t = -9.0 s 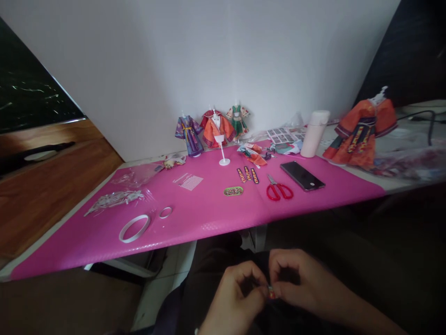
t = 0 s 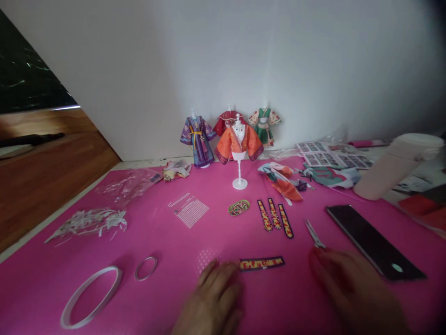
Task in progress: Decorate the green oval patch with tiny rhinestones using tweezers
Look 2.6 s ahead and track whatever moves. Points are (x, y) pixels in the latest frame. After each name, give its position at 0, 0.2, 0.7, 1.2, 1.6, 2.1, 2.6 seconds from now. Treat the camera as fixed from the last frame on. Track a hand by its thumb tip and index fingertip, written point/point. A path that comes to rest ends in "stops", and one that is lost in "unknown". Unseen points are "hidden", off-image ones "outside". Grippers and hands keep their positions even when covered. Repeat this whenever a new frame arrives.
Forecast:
green oval patch: (239, 207) (239, 207) (239, 208) (236, 218) (235, 217) (237, 222) (239, 222)
left hand: (237, 302)/(243, 288) (222, 264)/(236, 247) (239, 214)/(235, 205) (232, 222)/(231, 212) (230, 223)/(231, 210) (230, 228)/(232, 211) (229, 227)/(234, 214)

